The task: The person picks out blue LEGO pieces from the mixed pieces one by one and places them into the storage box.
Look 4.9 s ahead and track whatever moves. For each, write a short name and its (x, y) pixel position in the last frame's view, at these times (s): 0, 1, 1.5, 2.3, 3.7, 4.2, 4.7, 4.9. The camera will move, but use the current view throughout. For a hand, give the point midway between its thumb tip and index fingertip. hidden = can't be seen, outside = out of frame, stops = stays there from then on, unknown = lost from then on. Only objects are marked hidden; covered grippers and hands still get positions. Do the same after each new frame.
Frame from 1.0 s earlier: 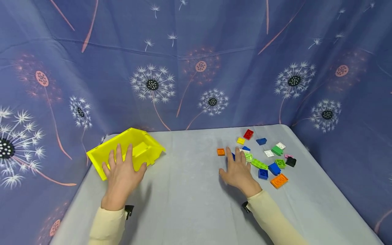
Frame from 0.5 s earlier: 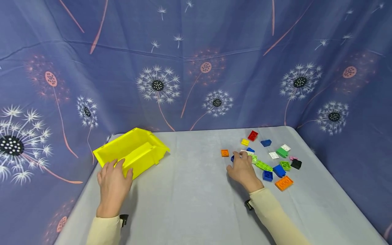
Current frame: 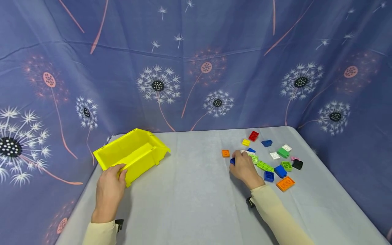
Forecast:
blue LEGO brick: (233, 161) (224, 157) (210, 150) (178, 138) (139, 140) (136, 146) hidden hidden
right hand: (237, 162) (227, 159) (212, 151) (180, 139) (142, 141) (139, 148) stops

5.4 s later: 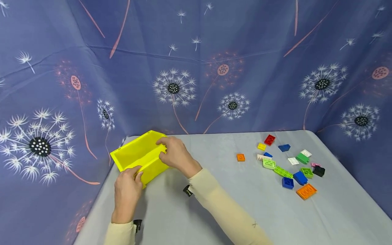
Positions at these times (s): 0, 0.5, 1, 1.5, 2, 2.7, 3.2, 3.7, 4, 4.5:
right hand: (161, 149) (183, 142) (218, 140) (247, 136) (266, 139) (275, 147) (270, 155) stops

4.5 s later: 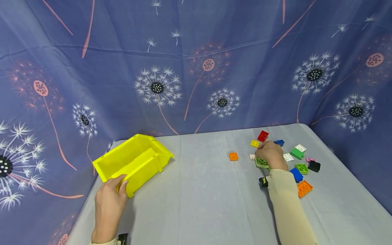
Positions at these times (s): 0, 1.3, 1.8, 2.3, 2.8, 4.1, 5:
small narrow blue LEGO brick: hidden (263, 141) (262, 135) (258, 133) (241, 131) (173, 131) (135, 142)
right hand: (263, 155) (266, 143) (264, 136) (260, 133) (244, 131) (181, 129) (145, 140)

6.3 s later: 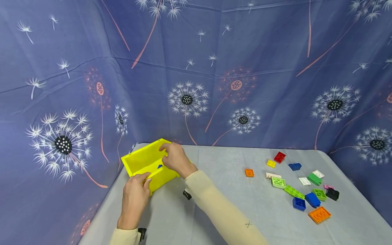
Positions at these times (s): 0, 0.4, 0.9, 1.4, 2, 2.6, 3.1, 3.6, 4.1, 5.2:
right hand: (165, 155) (166, 156) (168, 153) (177, 150) (190, 147) (217, 151) (244, 158) (281, 171) (307, 187) (302, 203)

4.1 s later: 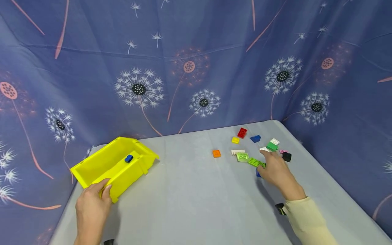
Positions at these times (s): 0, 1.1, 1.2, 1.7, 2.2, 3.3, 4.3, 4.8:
square blue LEGO brick: (258, 173) (259, 170) (259, 170) (261, 170) (261, 164) (246, 153) (214, 143) (193, 142)
right hand: (265, 159) (263, 174) (263, 174) (265, 174) (264, 167) (247, 154) (213, 145) (193, 144)

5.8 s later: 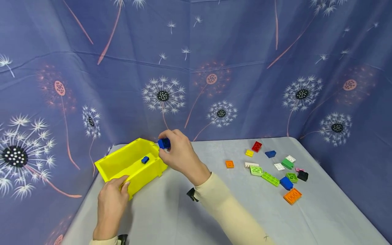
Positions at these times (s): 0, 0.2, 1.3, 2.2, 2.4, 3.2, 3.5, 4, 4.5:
square blue LEGO brick: (164, 144) (155, 147) (126, 160) hidden hidden hidden hidden hidden hidden
right hand: (162, 145) (153, 149) (124, 161) (125, 168) (127, 168) (134, 160) (146, 156) (171, 154) (196, 149)

